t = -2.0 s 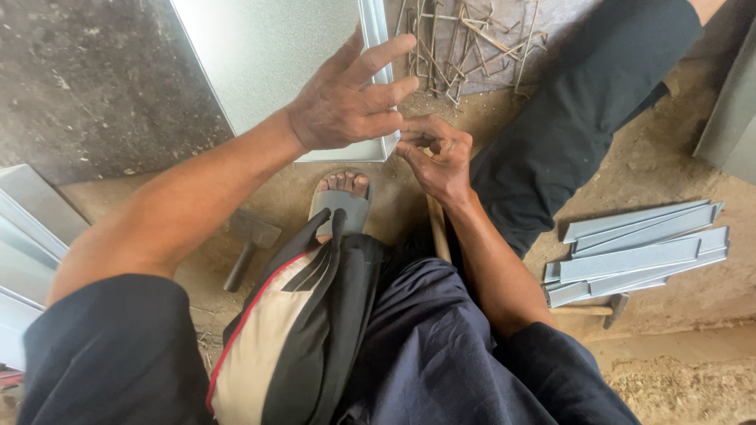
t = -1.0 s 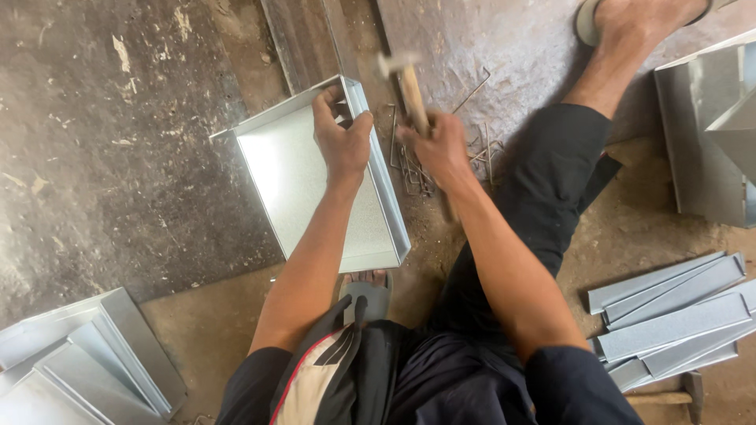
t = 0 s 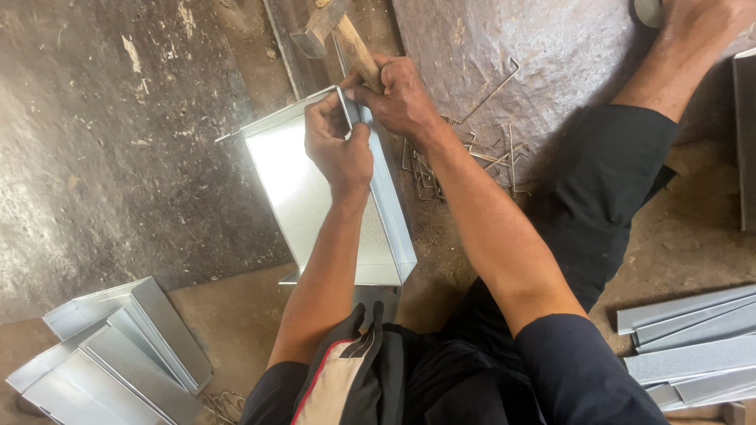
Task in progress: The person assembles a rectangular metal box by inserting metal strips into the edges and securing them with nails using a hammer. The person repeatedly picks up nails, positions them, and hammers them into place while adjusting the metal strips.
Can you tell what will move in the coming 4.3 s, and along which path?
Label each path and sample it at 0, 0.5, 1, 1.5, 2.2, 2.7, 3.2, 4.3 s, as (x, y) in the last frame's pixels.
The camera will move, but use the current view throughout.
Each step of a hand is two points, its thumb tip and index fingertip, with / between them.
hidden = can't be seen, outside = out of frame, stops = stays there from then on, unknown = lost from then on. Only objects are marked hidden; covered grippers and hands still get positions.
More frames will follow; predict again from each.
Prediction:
hammer with long wooden handle: (366, 68) (442, 177) (479, 256) (468, 270) (537, 278) (463, 284) (459, 285) (465, 296)
left hand: (359, 122)/(341, 96) (367, 105)/(365, 95) (374, 129)/(369, 113) (408, 217)/(396, 172) (415, 219)/(388, 161) (403, 243)/(378, 193) (404, 265)/(406, 263) (404, 265)/(404, 260)
right hand: (350, 94)/(349, 88) (434, 177)/(428, 171) (465, 246)/(468, 226) (453, 267)/(453, 240) (513, 276)/(514, 275) (428, 283)/(427, 262) (424, 277)/(422, 273) (393, 209)/(397, 174)

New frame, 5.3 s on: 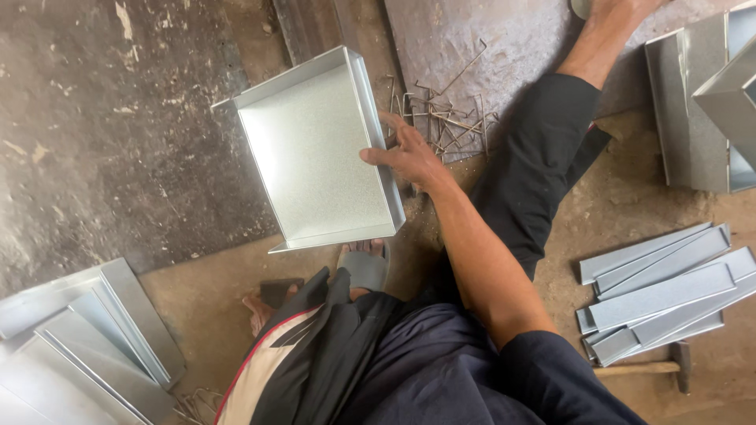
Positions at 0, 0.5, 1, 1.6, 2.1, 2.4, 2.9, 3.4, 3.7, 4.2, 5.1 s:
square sheet-metal tray: (314, 151) (316, 148) (316, 155) (315, 155) (315, 156) (322, 142) (313, 131) (312, 133) stops
hammer with long wooden handle: (449, 244) (449, 244) (449, 244) (430, 129) (490, 127) (474, 140) (416, 115) (459, 203) (451, 218) (440, 243) (446, 251)
dark iron block tool with handle: (276, 295) (296, 170) (309, 108) (308, 113) (309, 114) (312, 101) (346, 187) (346, 187) (344, 188) (288, 228) (287, 297)
left hand: (274, 292)/(275, 283) (304, 169)/(289, 151) (350, 109)/(344, 62) (352, 102)/(359, 68) (351, 104)/(356, 69) (351, 87)/(352, 48) (377, 175)/(375, 123) (376, 176)/(381, 147) (369, 176)/(377, 149) (291, 223)/(293, 196) (367, 113)/(365, 122)
right hand: (365, 160)/(375, 115) (364, 159)/(374, 108) (366, 156)/(382, 108) (439, 172)/(437, 174) (460, 152)/(453, 168) (458, 162)/(456, 184) (399, 165)/(407, 174) (483, 221)/(472, 255) (474, 235)/(467, 267) (434, 263)/(446, 264) (448, 223)/(450, 215)

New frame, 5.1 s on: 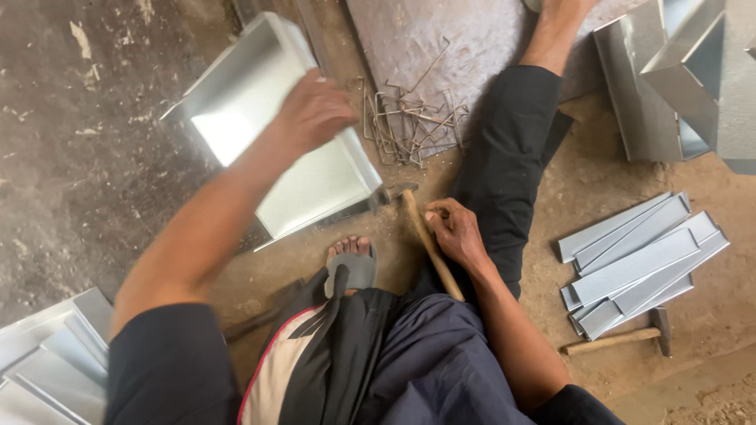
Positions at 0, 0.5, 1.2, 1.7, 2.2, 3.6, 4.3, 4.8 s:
square sheet-metal tray: (281, 136) (231, 143) (287, 134) (287, 134) (287, 134) (287, 134) (288, 143) (290, 147)
thin bent metal wire: hidden hidden hidden hidden hidden (444, 181) (422, 195) (417, 199)
left hand: (340, 113)/(340, 122) (166, 158)/(148, 145) (209, 158)/(172, 143) (209, 179)/(205, 170) (295, 179)/(296, 168) (408, 194)/(406, 204) (357, 117)/(357, 121) (362, 116)/(355, 120)
right hand: (430, 215)/(431, 208) (392, 160)/(374, 161) (445, 79)/(449, 81) (452, 32)/(454, 44) (448, 27)/(454, 34) (503, 171)/(492, 174) (454, 185)/(442, 190) (448, 188)/(436, 193)

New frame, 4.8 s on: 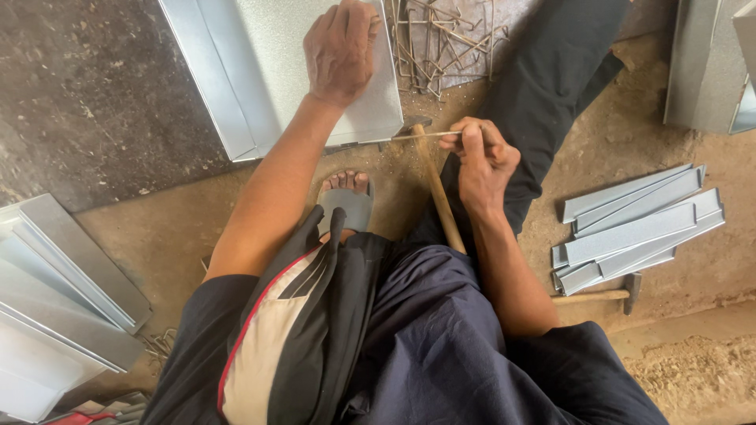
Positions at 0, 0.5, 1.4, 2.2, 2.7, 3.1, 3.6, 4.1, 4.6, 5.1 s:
square sheet-metal tray: (281, 45) (285, 52) (270, 23) (273, 26) (279, 29) (280, 30) (279, 27) (280, 22) (277, 19) (256, 24)
thin bent metal wire: (430, 135) (395, 136) hidden hidden hidden hidden hidden hidden hidden hidden
thin bent metal wire: hidden hidden (393, 41) outside outside outside hidden hidden hidden hidden
folded sheet-metal strip: (631, 234) (631, 234) (631, 234) (631, 234) (631, 234) (631, 234) (631, 234) (631, 234) (620, 220) (752, 208)
left hand: (378, 15)/(369, 19) (380, 17)/(369, 16) outside (376, 19)/outside (369, 43)/outside (371, 45)/outside (371, 40)/outside (371, 30)/outside (352, 22)/outside (402, 6)/outside
right hand: (469, 127)/(454, 130) (409, 133)/(400, 128) (406, 75)/(402, 70) outside outside outside outside (616, 147)/(654, 163) (598, 208)/(631, 231) (672, 210)/(663, 208)

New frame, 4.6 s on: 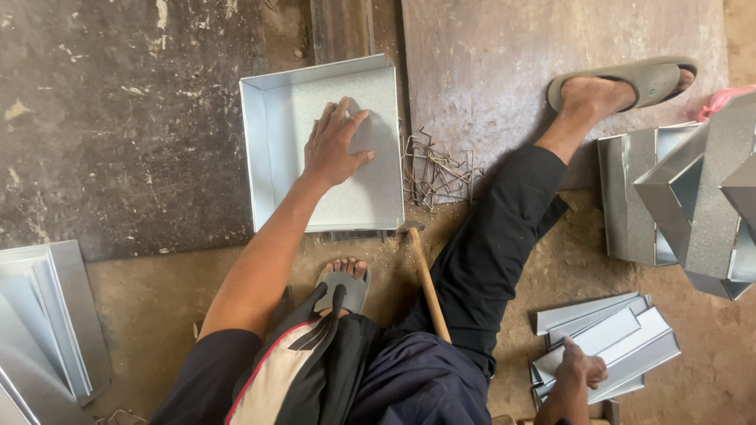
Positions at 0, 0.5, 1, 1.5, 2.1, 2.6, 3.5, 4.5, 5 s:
square sheet-metal tray: (321, 146) (317, 147) (317, 147) (317, 147) (319, 149) (319, 149) (315, 144) (322, 168) (321, 173)
folded sheet-metal strip: (587, 344) (682, 332) (372, 109) (413, 152) (403, 140) (405, 135) (387, 126) (389, 166) (388, 170)
left hand: (374, 156)/(366, 111) (416, 152)/(411, 123) (437, 172)/(418, 135) (398, 86)/(394, 45) (400, 100)/(392, 66) (399, 93)/(392, 59) (402, 220)/(379, 171) (403, 207)/(385, 176) (403, 209)/(376, 175)
right hand: (567, 331)/(600, 357) (626, 332)/(619, 331) (439, 205)/(446, 174) (406, 219)/(435, 178) (385, 208)/(421, 171) (384, 202)/(425, 163) (398, 169)/(395, 156) (400, 237)/(403, 233) (398, 238)/(403, 235)

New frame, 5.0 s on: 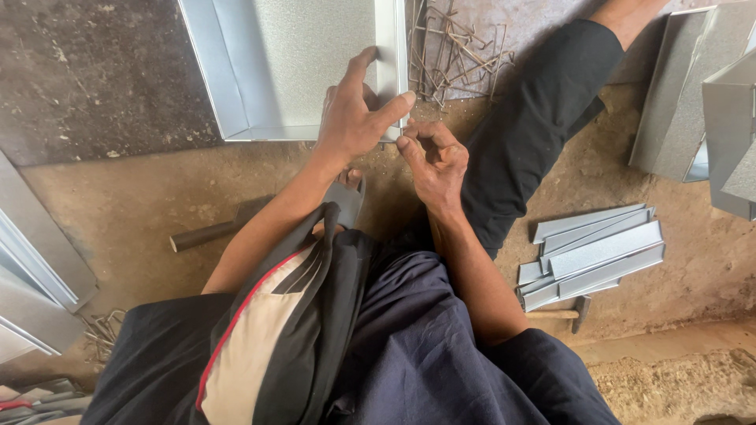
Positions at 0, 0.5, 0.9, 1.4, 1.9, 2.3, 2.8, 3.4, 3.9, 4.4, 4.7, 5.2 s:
square sheet-metal tray: (298, 45) (292, 45) (289, 42) (283, 25) (280, 28) (281, 30) (299, 5) (289, 19) (288, 17) (287, 21) (287, 21) outside
hammer with long wooden handle: (435, 206) (435, 206) (435, 206) (435, 206) (435, 206) (435, 206) (434, 187) (476, 43) outside (455, 42) (450, 142) (433, 193)
folded sheet-metal strip: (393, 45) (388, 44) (388, 38) (383, 24) (378, 30) (377, 34) (391, 16) (380, 31) (381, 36) (383, 31) (388, 33) outside
left hand: (409, 102)/(374, 49) (408, 99)/(371, 47) (409, 103)/(374, 50) (375, 107)/(386, 93) (380, 98)/(375, 100) (386, 99)/(372, 100) (374, 85)/(399, 60) outside outside outside outside (294, 13)/outside
right hand: (400, 140)/(406, 136) (401, 131)/(415, 117) (397, 130)/(401, 116) (391, 129)/(397, 122) (385, 142)/(391, 118) (386, 141)/(390, 120) (404, 165)/(415, 138) (439, 55)/(450, 20) outside (423, 55)/(426, 19) (419, 143)/(423, 109) (419, 159)/(440, 135)

